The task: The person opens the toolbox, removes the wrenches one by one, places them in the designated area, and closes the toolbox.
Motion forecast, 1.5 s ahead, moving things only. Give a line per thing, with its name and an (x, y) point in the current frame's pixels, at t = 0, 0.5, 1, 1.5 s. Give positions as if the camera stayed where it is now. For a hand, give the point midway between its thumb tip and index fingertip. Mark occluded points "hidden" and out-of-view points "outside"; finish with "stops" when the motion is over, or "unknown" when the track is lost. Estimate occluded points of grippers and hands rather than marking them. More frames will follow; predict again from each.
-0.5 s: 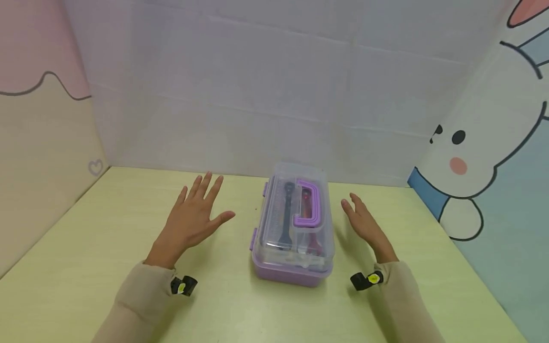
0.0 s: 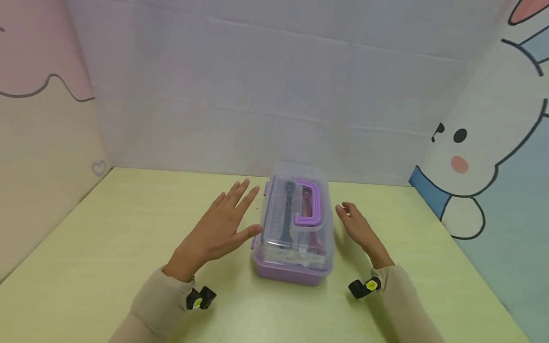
right hand: (339, 204) (332, 213) (325, 217) (323, 219)

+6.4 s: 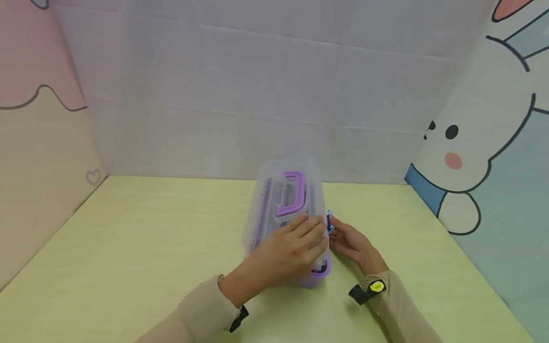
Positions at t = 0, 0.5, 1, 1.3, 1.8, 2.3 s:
left hand: (319, 245) (309, 244) (300, 241) (287, 232) (270, 229) unknown

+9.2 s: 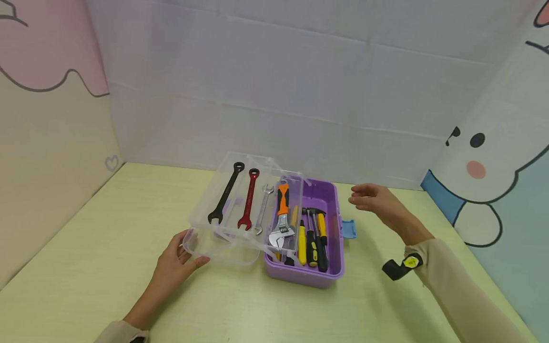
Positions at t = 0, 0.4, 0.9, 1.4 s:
right hand: (349, 195) (338, 188) (321, 182) unknown

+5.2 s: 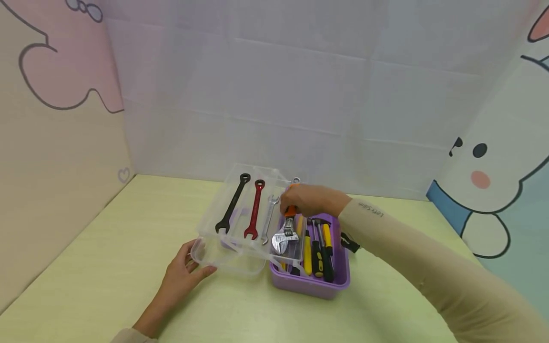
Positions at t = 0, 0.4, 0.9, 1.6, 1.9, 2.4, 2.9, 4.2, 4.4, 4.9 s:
orange-handled adjustable wrench: (290, 213) (300, 203) (315, 199) (338, 204) (350, 208) (364, 214) (376, 219) (373, 243) (372, 247) (370, 251)
right hand: (289, 214) (299, 206) (313, 204) (337, 212) (345, 214) (357, 219) (368, 223) (368, 243) (367, 246) (366, 251)

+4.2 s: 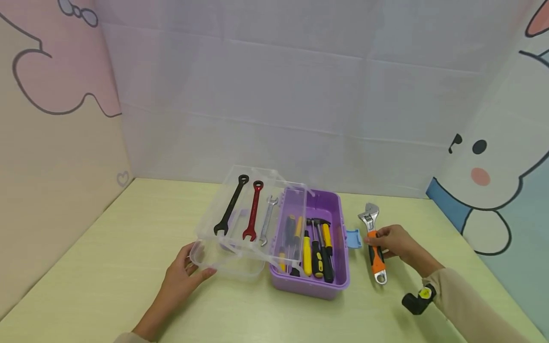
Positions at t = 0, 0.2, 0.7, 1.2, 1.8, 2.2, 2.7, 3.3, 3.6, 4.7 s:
orange-handled adjustable wrench: (373, 242) (372, 247) (370, 251) stops
right hand: (368, 243) (367, 246) (366, 250) (366, 252) (366, 255) (367, 256) (367, 256) (368, 254) (370, 249) (359, 217)

